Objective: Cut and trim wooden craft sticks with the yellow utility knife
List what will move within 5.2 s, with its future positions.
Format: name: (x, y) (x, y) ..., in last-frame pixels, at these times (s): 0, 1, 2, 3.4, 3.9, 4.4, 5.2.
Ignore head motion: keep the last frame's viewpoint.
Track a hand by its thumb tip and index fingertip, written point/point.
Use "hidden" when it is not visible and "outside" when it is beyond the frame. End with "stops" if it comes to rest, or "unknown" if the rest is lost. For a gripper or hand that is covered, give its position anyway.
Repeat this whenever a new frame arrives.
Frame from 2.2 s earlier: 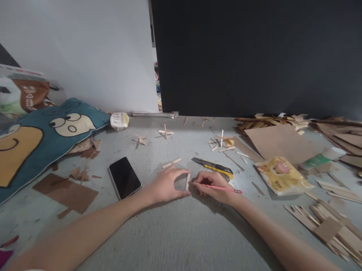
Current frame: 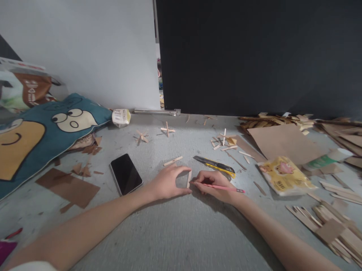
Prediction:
left hand: (191, 193)/(191, 171) (193, 192)/(191, 172) (193, 206)/(196, 186) (191, 204)/(194, 186) stops
right hand: (193, 185)/(201, 190) (195, 184)/(202, 187) (198, 176)/(196, 178) (191, 181)/(198, 188) stops

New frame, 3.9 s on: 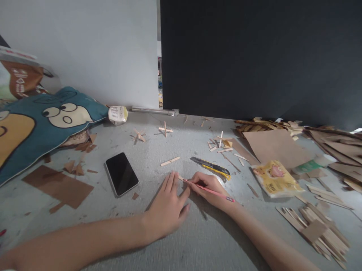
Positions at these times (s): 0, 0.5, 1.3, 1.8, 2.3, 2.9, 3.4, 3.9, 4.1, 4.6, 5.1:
pink pencil: (209, 190) (210, 190) (209, 190) (210, 190) (210, 190) (210, 190) (215, 184) (215, 186) (217, 188) (211, 192) (210, 192)
left hand: (186, 205)/(189, 186) (186, 204)/(189, 185) (187, 205)/(189, 185) (187, 204)/(189, 186) (187, 205)/(189, 186) (186, 204)/(191, 186) (189, 197)/(190, 186) (188, 195)/(189, 173) (187, 195)/(189, 172) (188, 200)/(188, 173) (188, 199)/(189, 174)
right hand: (188, 182)/(194, 190) (188, 182)/(194, 189) (188, 182)/(194, 189) (187, 182)/(193, 189) (187, 182)/(193, 189) (188, 180)/(194, 188) (195, 172)/(197, 176) (194, 176)/(198, 185) (195, 176)/(193, 184) (187, 185)/(192, 191) (187, 185)/(193, 190)

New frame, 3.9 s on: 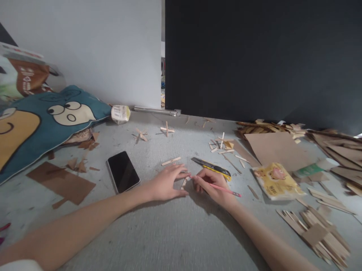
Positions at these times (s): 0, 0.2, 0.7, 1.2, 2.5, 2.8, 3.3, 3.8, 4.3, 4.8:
pink pencil: (215, 187) (217, 188) (212, 192) stops
right hand: (195, 176)/(199, 185) (196, 176)/(194, 184) (188, 185)/(193, 191) stops

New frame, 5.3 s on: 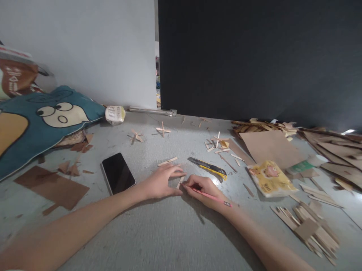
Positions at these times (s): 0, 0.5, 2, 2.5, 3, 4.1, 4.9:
pink pencil: (206, 195) (207, 194) (206, 194) (209, 195) (208, 193) (208, 194) (208, 176)
short wooden craft stick: (180, 183) (180, 182) (180, 182) (180, 182) (180, 182) (181, 182) (182, 174)
left hand: (185, 196)/(186, 173) (184, 196)/(185, 174) (186, 196)/(185, 174) (185, 197)/(185, 173) (185, 197)/(185, 173) (185, 197)/(185, 173) (181, 184)/(179, 180)
right hand: (184, 187)/(191, 192) (184, 186)/(191, 190) (183, 185)/(191, 189) (184, 185)/(191, 189) (184, 185)/(191, 190) (184, 184)/(191, 189) (200, 180)/(194, 173)

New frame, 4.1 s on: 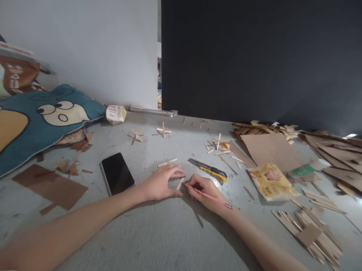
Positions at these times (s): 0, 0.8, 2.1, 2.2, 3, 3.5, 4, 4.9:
pink pencil: (208, 196) (208, 178) (207, 174) (206, 173) (207, 174) (213, 175) (215, 174) (205, 183)
short wooden craft stick: (180, 184) (182, 175) (182, 181) (182, 181) (182, 181) (183, 180) (185, 172) (180, 162)
left hand: (184, 199)/(185, 174) (181, 185)/(179, 181) (179, 178)/(179, 183) (179, 178)/(179, 183) (178, 179)/(179, 182) (177, 177)/(174, 180) (177, 178)/(173, 187) (173, 170)/(173, 175)
right hand: (184, 186)/(191, 191) (200, 182)/(194, 175) (186, 179)/(191, 185) (185, 181)/(191, 186) (186, 179)/(190, 185) (192, 175)/(193, 178) (195, 175)/(207, 176) (195, 177)/(190, 175)

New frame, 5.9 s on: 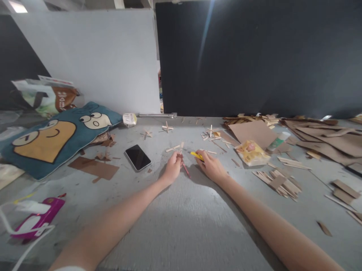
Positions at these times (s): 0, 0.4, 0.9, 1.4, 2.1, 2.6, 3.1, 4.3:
right hand: (197, 157)/(195, 154) (195, 158)/(187, 155) stops

